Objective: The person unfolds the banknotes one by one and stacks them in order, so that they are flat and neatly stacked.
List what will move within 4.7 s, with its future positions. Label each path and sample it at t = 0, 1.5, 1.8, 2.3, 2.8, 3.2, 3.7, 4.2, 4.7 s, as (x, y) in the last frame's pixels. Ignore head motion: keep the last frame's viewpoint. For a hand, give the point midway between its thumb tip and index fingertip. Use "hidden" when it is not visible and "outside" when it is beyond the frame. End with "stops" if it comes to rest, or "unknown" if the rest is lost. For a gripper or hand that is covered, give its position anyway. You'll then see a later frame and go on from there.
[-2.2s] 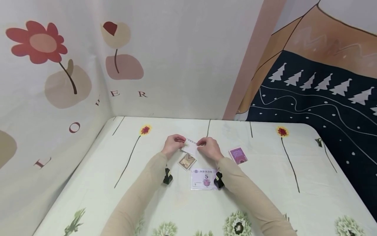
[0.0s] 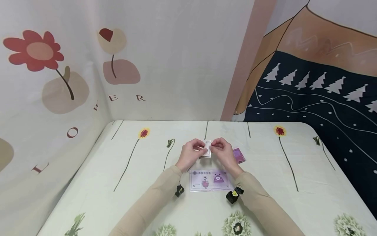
pale 1-yuan play banknote: (207, 149) (207, 152) (208, 153) (210, 155) (211, 158) (211, 161) (211, 167) (211, 176) (211, 177)
left hand: (201, 148) (193, 147) (191, 147) (190, 153) (191, 156) (190, 160) (189, 167) (189, 176) (190, 177)
right hand: (206, 146) (212, 148) (216, 150) (221, 153) (222, 155) (222, 157) (221, 162) (221, 171) (221, 174)

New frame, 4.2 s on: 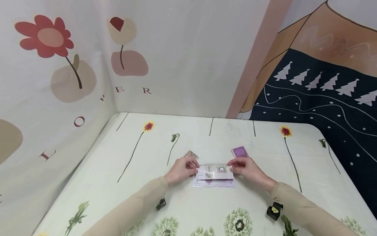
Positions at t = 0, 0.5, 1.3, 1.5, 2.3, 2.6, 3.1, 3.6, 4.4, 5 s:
left hand: (193, 170) (193, 172) (194, 174) (194, 174) (194, 175) (195, 174) (201, 164) (205, 154) (214, 148) (229, 150)
right hand: (225, 168) (224, 171) (223, 174) (223, 175) (223, 175) (223, 175) (233, 164) (243, 158) stops

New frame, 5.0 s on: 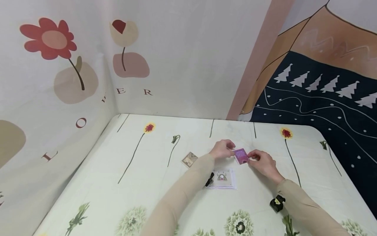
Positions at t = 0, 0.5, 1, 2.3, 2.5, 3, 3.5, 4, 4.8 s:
dark purple play banknote: (242, 156) (242, 156) (242, 158) (236, 146) (233, 146) (228, 147) (224, 150) (219, 157) (215, 172)
left hand: (230, 151) (235, 152) (234, 154) (224, 146) (215, 144) (208, 143) (202, 147) (198, 155) (194, 171)
right hand: (243, 160) (243, 159) (244, 161) (245, 150) (243, 149) (240, 149) (236, 149) (231, 157) (226, 169)

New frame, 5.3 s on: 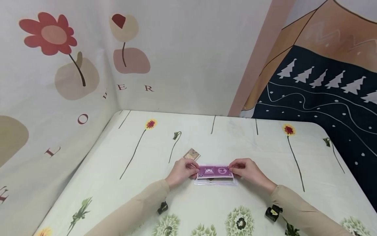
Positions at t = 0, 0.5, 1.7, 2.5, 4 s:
left hand: (194, 171) (195, 172) (194, 172) (188, 161) (187, 152)
right hand: (225, 170) (223, 172) (220, 173) (205, 170) (191, 154)

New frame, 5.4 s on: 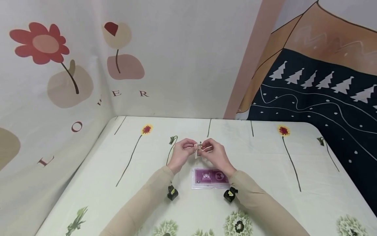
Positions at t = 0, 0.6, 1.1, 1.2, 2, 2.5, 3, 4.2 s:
brown play banknote: (198, 151) (202, 150) (207, 148) (207, 149) (210, 153) (209, 159) (211, 164) (212, 176)
left hand: (192, 146) (198, 146) (196, 142) (196, 142) (192, 150) (192, 156) (193, 163) (196, 174)
right hand: (196, 149) (200, 149) (211, 145) (212, 147) (218, 151) (219, 158) (220, 163) (219, 174)

